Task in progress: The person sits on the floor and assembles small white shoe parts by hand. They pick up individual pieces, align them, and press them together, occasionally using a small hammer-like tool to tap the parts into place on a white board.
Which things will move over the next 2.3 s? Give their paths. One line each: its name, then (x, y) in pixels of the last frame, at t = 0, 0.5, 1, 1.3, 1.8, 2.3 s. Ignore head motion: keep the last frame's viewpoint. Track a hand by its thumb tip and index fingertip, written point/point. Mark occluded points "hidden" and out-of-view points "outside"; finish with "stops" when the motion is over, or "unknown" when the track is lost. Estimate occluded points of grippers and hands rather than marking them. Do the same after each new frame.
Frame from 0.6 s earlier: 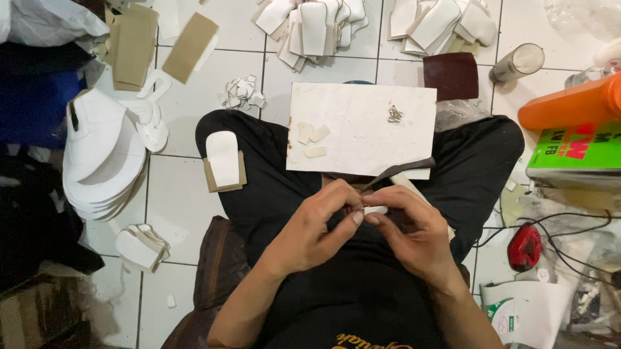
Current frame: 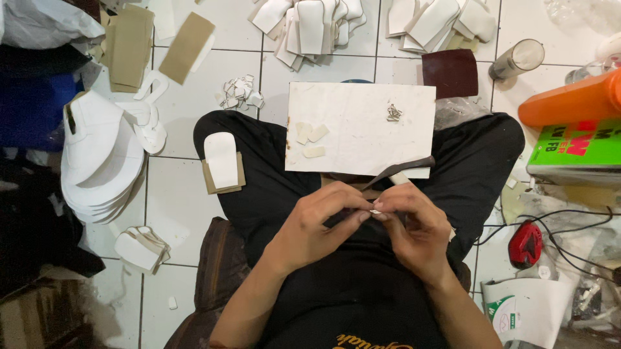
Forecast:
small white shoe part: (376, 211) (372, 171) (367, 149) (368, 149) (356, 152) (352, 152)
small hammer with pale handle: (401, 178) (401, 178) (401, 178) (401, 178) (391, 178) (377, 168)
left hand: (366, 214)/(371, 208) (362, 174)/(362, 169) (362, 146)/(356, 150) (363, 147)/(366, 146) (359, 160)/(362, 150) (359, 156)/(361, 150)
right hand: (375, 207)/(375, 207) (368, 175)/(381, 151) (370, 149)/(381, 147) (371, 150)/(385, 148) (393, 201)/(409, 184) (393, 175)/(379, 181)

